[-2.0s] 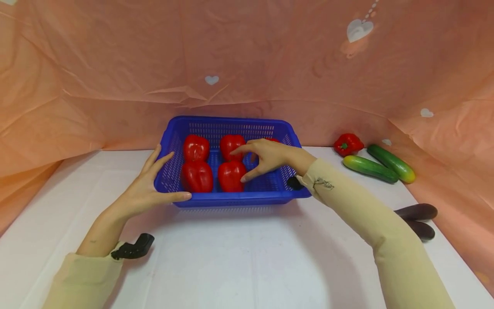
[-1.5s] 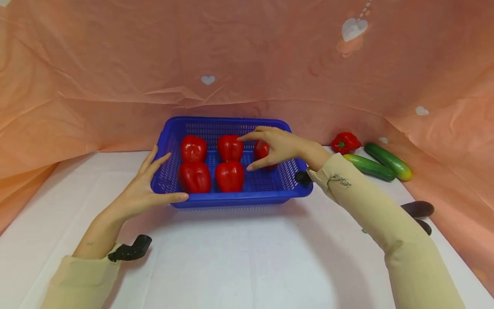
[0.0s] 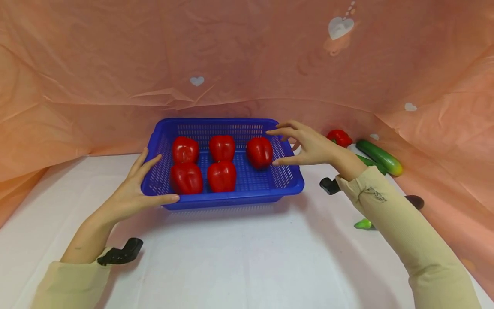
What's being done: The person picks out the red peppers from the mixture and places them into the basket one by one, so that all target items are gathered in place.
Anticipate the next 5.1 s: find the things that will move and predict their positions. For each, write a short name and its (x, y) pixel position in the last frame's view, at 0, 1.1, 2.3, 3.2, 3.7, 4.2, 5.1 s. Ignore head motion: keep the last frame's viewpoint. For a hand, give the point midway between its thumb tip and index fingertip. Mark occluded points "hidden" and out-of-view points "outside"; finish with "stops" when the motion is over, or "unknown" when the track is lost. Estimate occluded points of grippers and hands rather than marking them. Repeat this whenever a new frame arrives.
right hand: (269, 150) (291, 151) (308, 147) (318, 144) (323, 145) (326, 145) (327, 142)

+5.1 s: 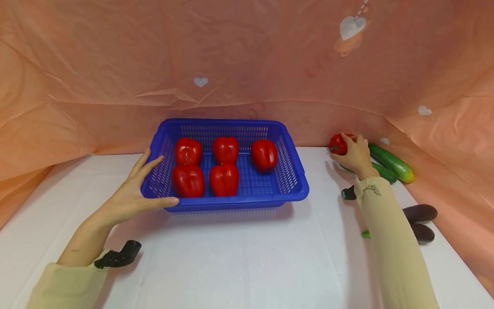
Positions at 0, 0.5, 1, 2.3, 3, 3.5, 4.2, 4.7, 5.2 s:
red bell pepper: (343, 144) (334, 144) (332, 144) (330, 146) (328, 146) (329, 145) (325, 144) (318, 140) (314, 136)
right hand: (335, 145) (330, 149) (328, 149) (324, 146) (321, 147) (323, 147) (320, 149) (313, 144) (309, 142)

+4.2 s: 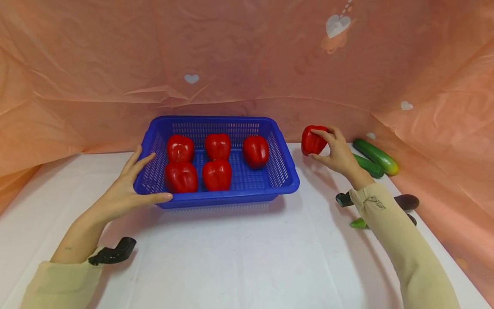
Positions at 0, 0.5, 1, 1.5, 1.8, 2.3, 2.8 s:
red bell pepper: (314, 140) (308, 136) (303, 132) (298, 131) (292, 134) (282, 141) (274, 150)
right hand: (310, 145) (303, 140) (299, 138) (294, 137) (289, 140) (280, 146) (271, 155)

